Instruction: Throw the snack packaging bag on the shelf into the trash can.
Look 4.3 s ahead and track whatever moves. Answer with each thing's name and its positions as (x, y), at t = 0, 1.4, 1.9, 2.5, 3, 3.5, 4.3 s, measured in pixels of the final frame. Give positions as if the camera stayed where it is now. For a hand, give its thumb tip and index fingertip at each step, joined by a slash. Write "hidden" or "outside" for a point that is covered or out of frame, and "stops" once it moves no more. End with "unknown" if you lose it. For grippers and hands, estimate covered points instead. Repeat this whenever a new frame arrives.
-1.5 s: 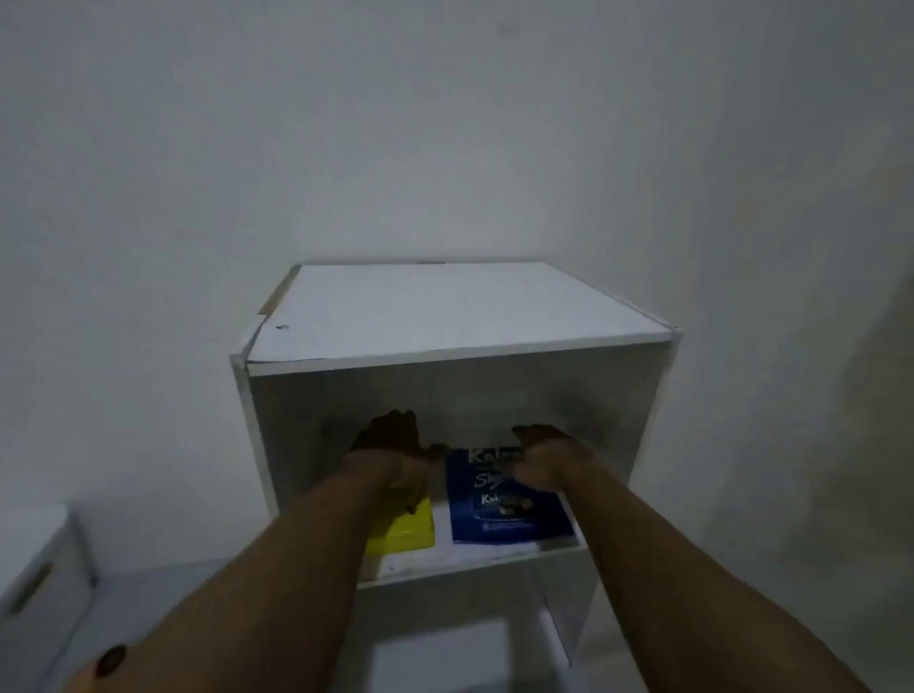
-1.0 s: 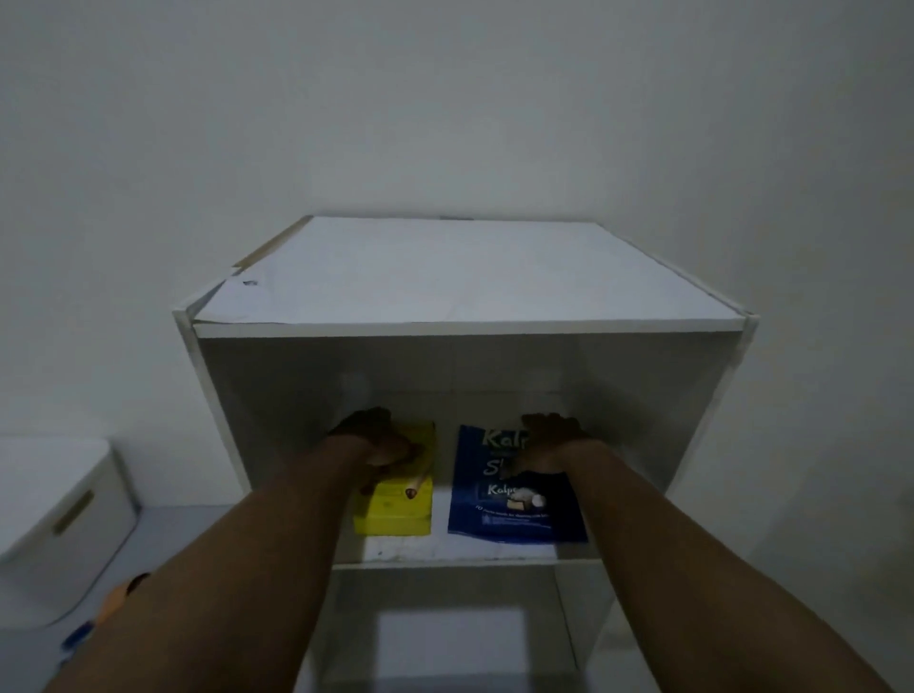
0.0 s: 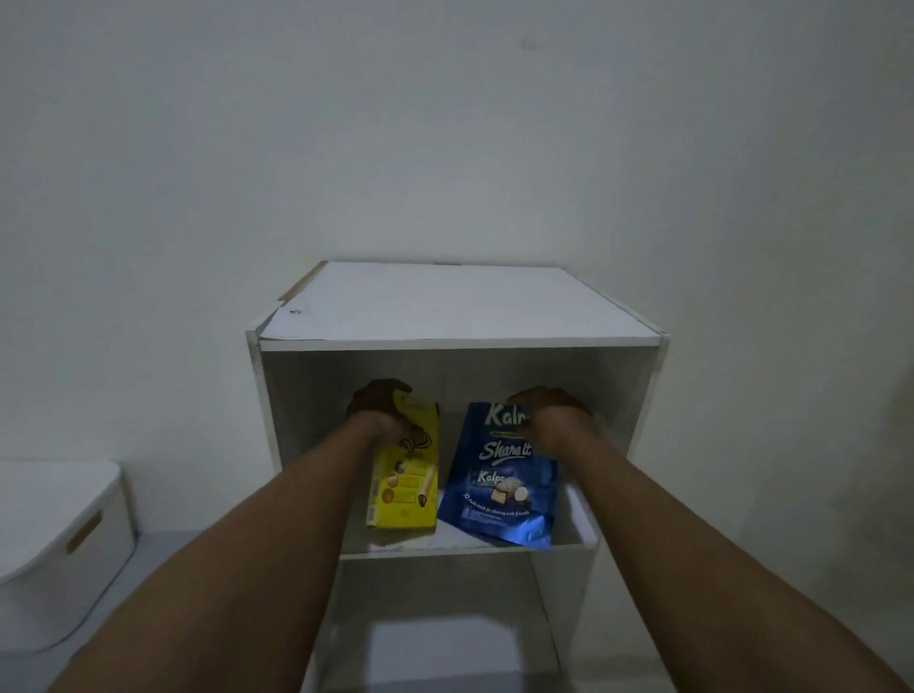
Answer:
yellow snack package: (406, 464) outside outside outside stops
blue Kalpa snack pouch: (503, 473) outside outside outside stops
left hand: (423, 439)/(409, 393) outside outside outside outside outside outside
right hand: (519, 428)/(508, 398) outside outside outside outside outside outside

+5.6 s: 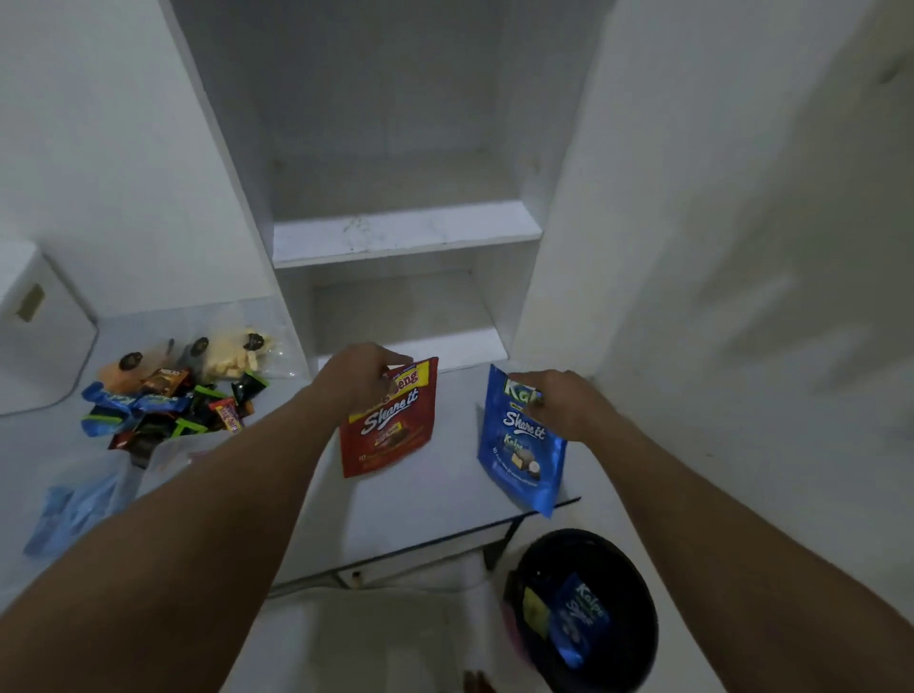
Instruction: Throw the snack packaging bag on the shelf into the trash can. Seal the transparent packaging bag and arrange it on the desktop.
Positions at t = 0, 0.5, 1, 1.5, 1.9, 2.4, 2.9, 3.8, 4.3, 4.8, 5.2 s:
blue Kalpa snack pouch: (521, 439) (685, 585) (714, 657) (657, 632) (633, 666) (633, 666) hidden hidden hidden hidden hidden
red Beng-Beng snack pouch: (390, 419) (549, 501) (653, 604) (613, 604) (634, 657) outside hidden hidden hidden hidden hidden
clear bag of orange snacks: (126, 370) (126, 370) (126, 370) (126, 370) (126, 370) (126, 370) (126, 370) (126, 370) (126, 370) (126, 370) (150, 368)
left hand: (389, 381)/(409, 358) (548, 437)/(573, 409) (644, 556)/(662, 531) (613, 569)/(616, 543) (652, 573)/(634, 532) (656, 484)/(608, 421) (342, 442)/(298, 361) outside (65, 303)/(43, 276) (131, 328)/(147, 304) (145, 325)/(165, 309)
right hand: (532, 406)/(511, 374) (717, 556)/(701, 503) (739, 649)/(731, 593) (670, 625)/(671, 593) (712, 616)/(723, 606) (737, 515)/(763, 473) (450, 436)/(503, 356) (79, 315)/(143, 266) (119, 297)/(162, 268) (150, 331)/(168, 325) (170, 346)/(169, 341)

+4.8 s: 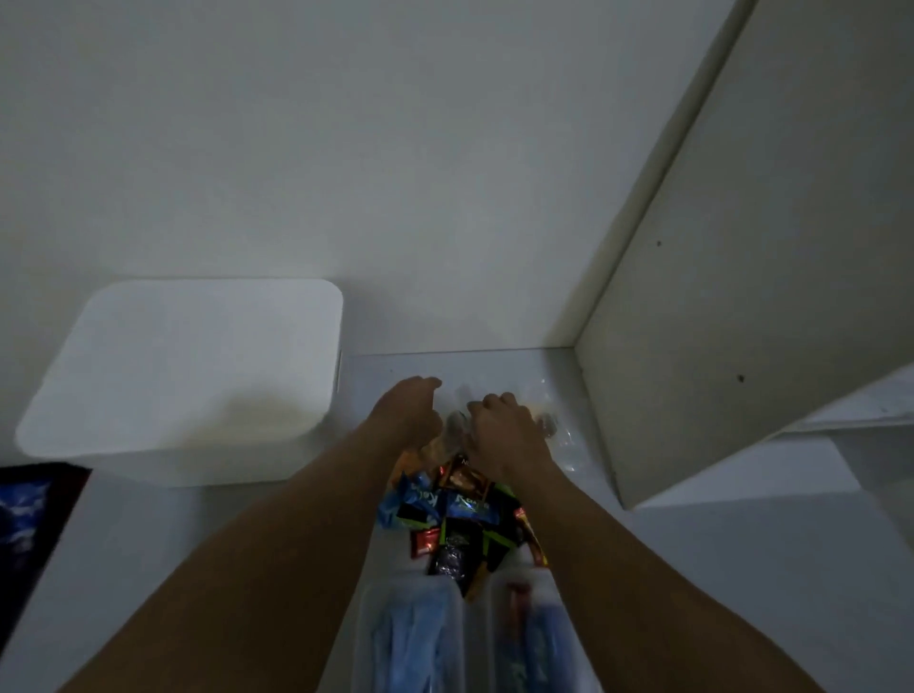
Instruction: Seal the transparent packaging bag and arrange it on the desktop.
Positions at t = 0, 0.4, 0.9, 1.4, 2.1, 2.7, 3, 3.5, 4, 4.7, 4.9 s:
clear bag of orange snacks: (411, 459) (422, 448) (436, 421) (453, 383) (464, 346) (486, 337) (467, 305) (472, 302) (490, 300) (491, 287) (493, 301)
left hand: (431, 414)/(435, 376) (430, 402)/(442, 377) (429, 368)/(432, 366) (443, 295)/(432, 303) (458, 245)/(457, 254) (485, 214)/(435, 203) (482, 205)/(469, 212) (480, 193)/(473, 200) (475, 199)/(466, 205) (467, 186)/(472, 194) (494, 191)/(489, 197)
right hand: (466, 429)/(474, 416) (477, 444)/(469, 434) (482, 408)/(472, 413) (511, 310)/(504, 334) (509, 260)/(489, 272) (526, 239)/(508, 254) (530, 219)/(525, 234) (533, 213)/(535, 226) (539, 216)/(540, 233) (562, 210)/(556, 222) (551, 211)/(548, 220)

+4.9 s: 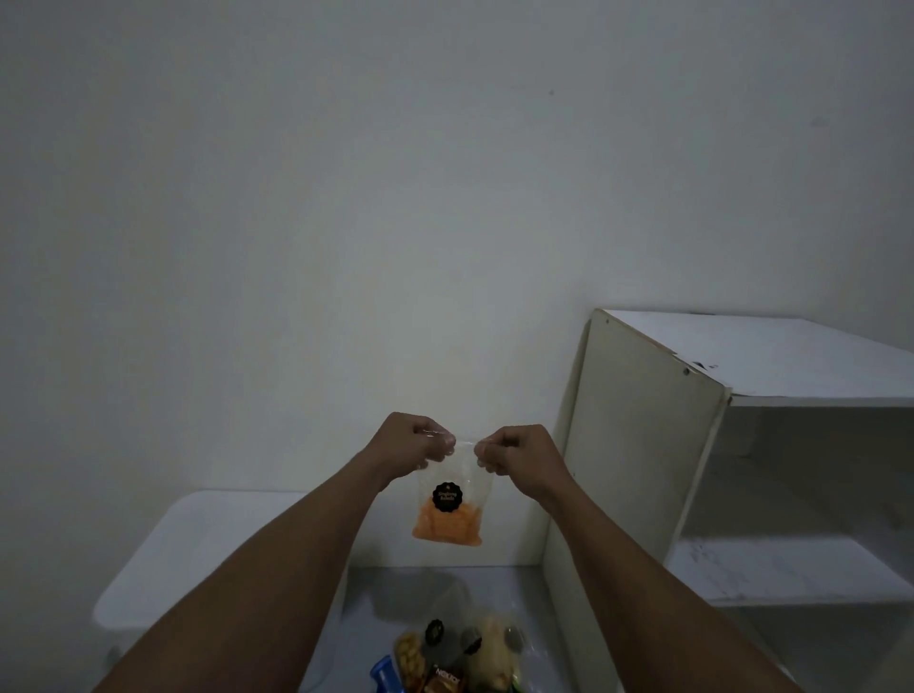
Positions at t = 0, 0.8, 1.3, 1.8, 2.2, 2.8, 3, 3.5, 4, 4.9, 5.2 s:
clear bag of orange snacks: (450, 497) (453, 489) (444, 484) (446, 478) (463, 475) (452, 478) (455, 475) (451, 472) (443, 486) (440, 520) (420, 545)
left hand: (452, 441)/(450, 443) (444, 431)/(444, 435) (442, 436)/(444, 428) (446, 411)/(446, 415) (445, 401)/(420, 434) (454, 417)/(453, 426) (451, 423)/(453, 426) (449, 435)/(453, 434) (444, 439)/(451, 442) (421, 516)/(424, 522) (401, 536)/(407, 537)
right hand: (481, 451)/(479, 455) (481, 441)/(478, 442) (475, 435)/(473, 433) (476, 425)/(472, 430) (479, 425)/(472, 431) (465, 434)/(460, 430) (463, 433)/(460, 429) (471, 438)/(464, 445) (469, 446)/(461, 455) (464, 497)/(462, 502) (444, 522)/(443, 523)

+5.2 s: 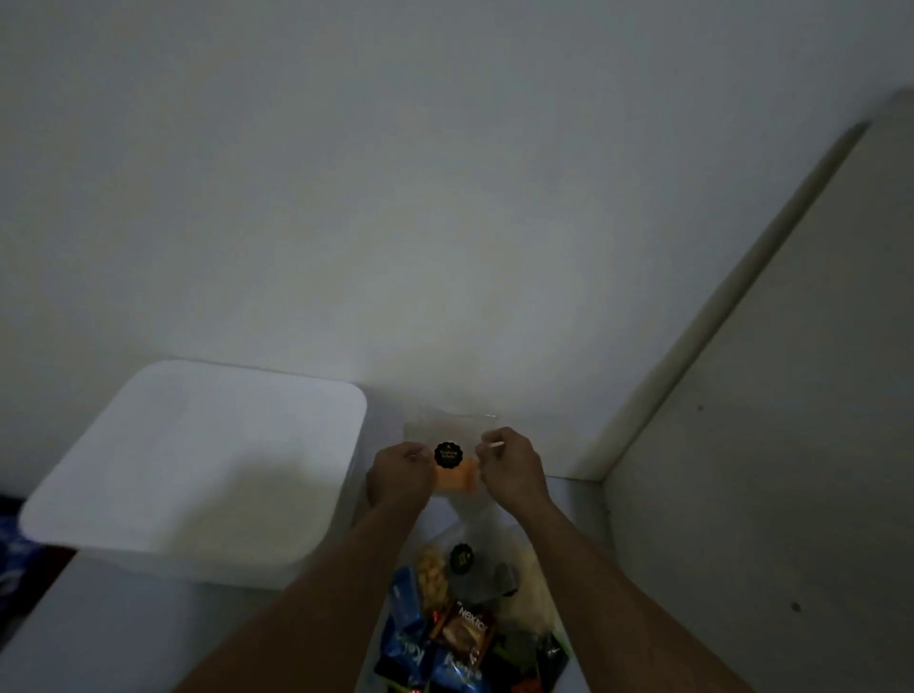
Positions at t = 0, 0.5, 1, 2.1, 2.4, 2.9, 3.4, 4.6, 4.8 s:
clear bag of yellow nuggets: (443, 570) (443, 570) (443, 570) (463, 554) (476, 549) (460, 521) (499, 503) (489, 436) (495, 428)
left hand: (424, 451)/(432, 451) (412, 454)/(419, 459) (432, 496)/(440, 488) (434, 526)/(440, 532) (449, 523)/(447, 522) (461, 444)/(463, 442) (509, 359)/(510, 358) (509, 276)/(510, 293) (535, 286)/(530, 293)
right hand: (484, 441)/(483, 439) (469, 462)/(466, 454) (484, 481)/(489, 454) (506, 543)/(506, 542) (534, 550)/(524, 555) (538, 453)/(528, 457) (596, 386)/(584, 402) (593, 322)/(582, 335) (602, 313)/(593, 330)

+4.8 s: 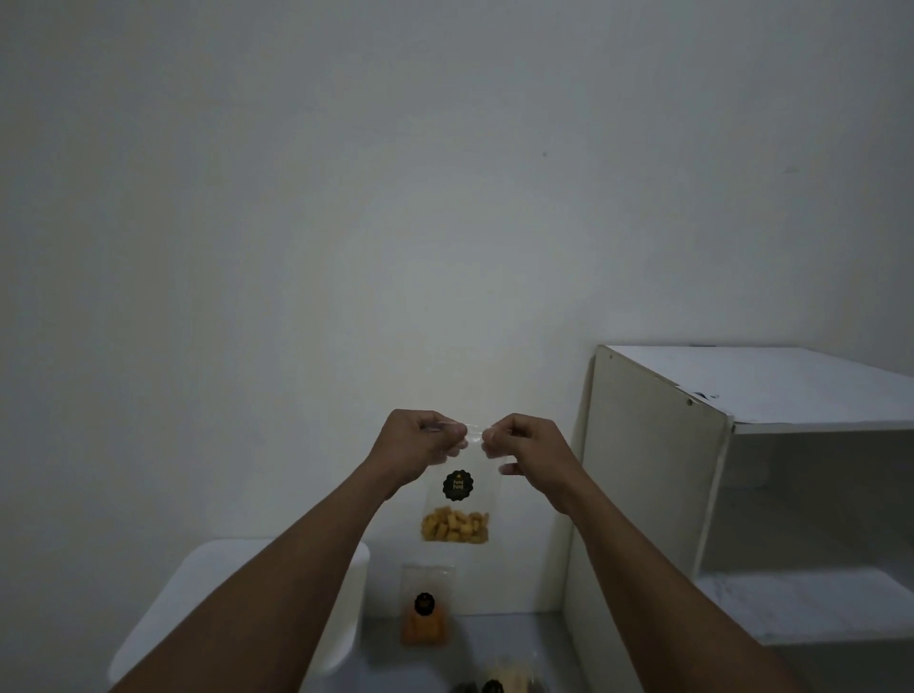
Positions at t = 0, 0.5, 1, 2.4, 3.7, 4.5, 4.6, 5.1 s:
clear bag of yellow nuggets: (457, 487) (457, 480) (451, 485) (459, 487) (471, 494) (469, 506) (456, 502) (450, 508)
left hand: (464, 428)/(463, 433) (444, 416)/(445, 426) (453, 431)/(454, 433) (453, 433)/(454, 429) (459, 434)/(458, 443) (453, 462)/(460, 458) (452, 464)/(456, 462) (448, 457)/(453, 457)
right hand: (489, 435)/(487, 442) (498, 431)/(497, 434) (489, 434)/(484, 436) (480, 434)/(480, 434) (490, 449)/(485, 451) (476, 467)/(470, 479) (473, 468)/(469, 479) (450, 494)/(457, 496)

